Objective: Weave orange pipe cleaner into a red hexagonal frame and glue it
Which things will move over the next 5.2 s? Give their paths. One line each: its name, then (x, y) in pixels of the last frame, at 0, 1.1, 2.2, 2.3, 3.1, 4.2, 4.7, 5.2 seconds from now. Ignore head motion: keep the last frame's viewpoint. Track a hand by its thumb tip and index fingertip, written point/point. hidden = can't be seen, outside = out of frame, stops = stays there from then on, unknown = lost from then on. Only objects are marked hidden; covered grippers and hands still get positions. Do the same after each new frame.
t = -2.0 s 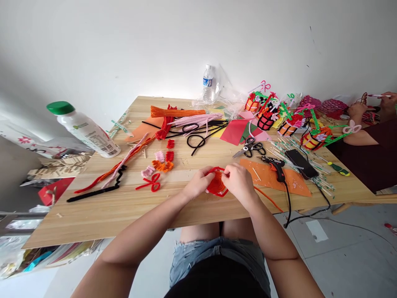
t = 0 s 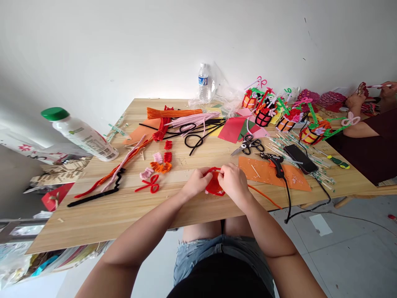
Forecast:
red hexagonal frame with orange pipe cleaner coil: (215, 182) (215, 181) (214, 181) (214, 182) (217, 183) (224, 189) (247, 178) (224, 185)
black hot glue gun: (275, 161) (275, 161) (275, 161) (275, 161) (275, 161) (277, 163) (329, 147) (270, 184)
left hand: (212, 175)/(214, 179) (214, 171)/(214, 169) (214, 171)/(216, 170) (214, 171)/(216, 169) (215, 168)/(214, 170) (230, 174)/(232, 177) (254, 167)/(250, 171) (225, 171)/(225, 174)
right hand: (223, 173)/(221, 175) (220, 171)/(219, 173) (219, 170)/(219, 174) (219, 170)/(219, 173) (233, 185)/(231, 187) (276, 170)/(277, 169) (315, 156)/(312, 154) (268, 198)/(260, 192)

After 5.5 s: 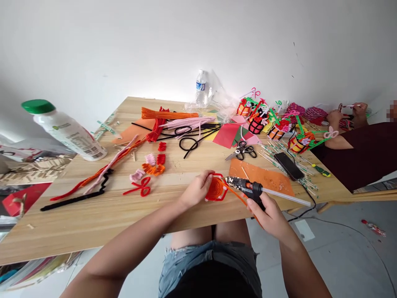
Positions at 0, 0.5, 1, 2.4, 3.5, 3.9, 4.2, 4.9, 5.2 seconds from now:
black hot glue gun: (249, 190) (239, 186) (239, 186) (244, 192) (247, 199) (247, 199) (248, 200) (254, 212) (253, 210)
right hand: (248, 200)/(243, 195) (242, 196)/(239, 188) (242, 195)/(239, 185) (245, 202)/(241, 192) (249, 209)/(248, 202) (249, 210)/(248, 201) (251, 211)/(249, 202) (258, 223)/(254, 219) (257, 220)/(254, 219)

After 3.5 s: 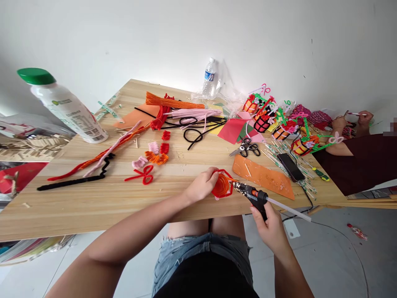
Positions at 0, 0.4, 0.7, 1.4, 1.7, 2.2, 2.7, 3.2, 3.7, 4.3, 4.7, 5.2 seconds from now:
black hot glue gun: (254, 196) (254, 196) (255, 197) (259, 209) (259, 207) (259, 207) (261, 208) (266, 212) (247, 207) (247, 209) stops
left hand: (219, 171)/(221, 173) (220, 173)/(222, 174) (220, 177)/(224, 175) (219, 177)/(223, 173) (220, 177)/(223, 173) (220, 177)/(223, 173) (220, 177)/(223, 173) (220, 182)/(227, 173) (218, 178)/(225, 171) stops
right hand: (253, 206)/(251, 199) (253, 207)/(252, 198) (254, 208)/(252, 199) (261, 221)/(257, 216) (260, 218)/(257, 216) (260, 218)/(257, 213) (262, 218)/(257, 209) (265, 225)/(257, 223) (248, 218)/(241, 215) (246, 220)/(242, 204) (246, 221)/(241, 206) (248, 222)/(242, 218)

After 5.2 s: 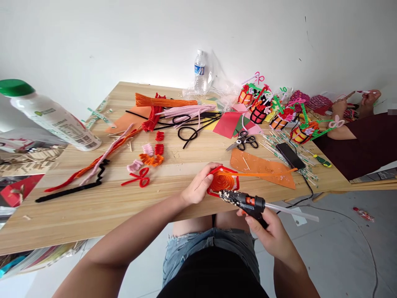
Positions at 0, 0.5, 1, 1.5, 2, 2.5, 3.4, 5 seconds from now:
red hexagonal frame with orange pipe cleaner coil: (223, 182) (224, 184) (224, 185) (224, 185) (223, 183) (225, 186) (224, 186) (204, 158)
black hot glue gun: (247, 204) (257, 207) (253, 206) (254, 206) (263, 205) (250, 194) (249, 192) (282, 171)
left hand: (212, 175)/(222, 167) (214, 178)/(224, 168) (216, 182)/(227, 171) (215, 182)/(227, 171) (210, 169)/(223, 168) (211, 169)/(230, 172) (212, 169)/(226, 170) (184, 149)/(200, 145)
right hand: (247, 215)/(241, 212) (258, 218)/(249, 211) (255, 216)/(251, 216) (256, 216)/(252, 215) (262, 218)/(253, 214) (247, 204)/(241, 200) (245, 204)/(241, 194) (281, 169)/(280, 176)

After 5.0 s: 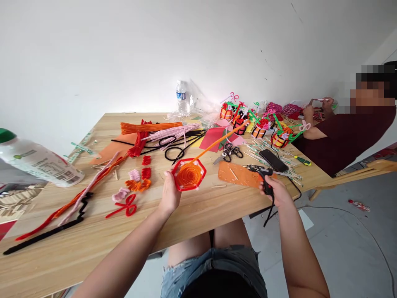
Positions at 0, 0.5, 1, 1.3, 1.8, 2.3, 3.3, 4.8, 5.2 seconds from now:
red hexagonal frame with orange pipe cleaner coil: (189, 175) (203, 184) (207, 188) (207, 189) (206, 190) (207, 190) (211, 191) stops
left hand: (166, 169)/(184, 163) (185, 175)/(197, 170) (191, 178)/(202, 172) (191, 179)/(203, 173) (192, 179)/(203, 175) (194, 180)/(204, 176) (203, 194)/(204, 184) (205, 196)/(203, 184) (205, 200)/(201, 184)
right hand: (262, 174)/(264, 181) (255, 174)/(257, 179) (226, 175)/(221, 168) (226, 180)/(220, 184) (221, 186)/(214, 187) (219, 186)/(214, 188) (225, 187)/(218, 187) (233, 196)/(231, 194) (230, 195)/(222, 194)

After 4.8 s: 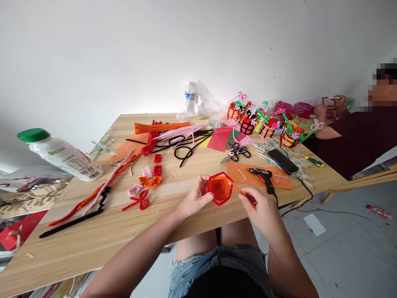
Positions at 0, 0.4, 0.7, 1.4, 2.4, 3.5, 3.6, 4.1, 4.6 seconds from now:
red hexagonal frame with orange pipe cleaner coil: (220, 189) (219, 188) (219, 188) (217, 190) (218, 201) (221, 197) stops
left hand: (213, 193)/(211, 182) (214, 197)/(210, 181) (216, 201)/(211, 183) (202, 182)/(204, 184) (210, 182)/(221, 187) (212, 186)/(216, 189) (212, 187)/(215, 189) (215, 191)/(216, 191) (217, 196)/(219, 182)
right hand: (241, 194)/(238, 192) (238, 193)/(230, 192) (238, 193)/(230, 193) (235, 187)/(229, 187) (231, 188)/(224, 191) (237, 194)/(233, 197) (236, 194)/(231, 197) (235, 191)/(232, 195) (232, 188)/(233, 191)

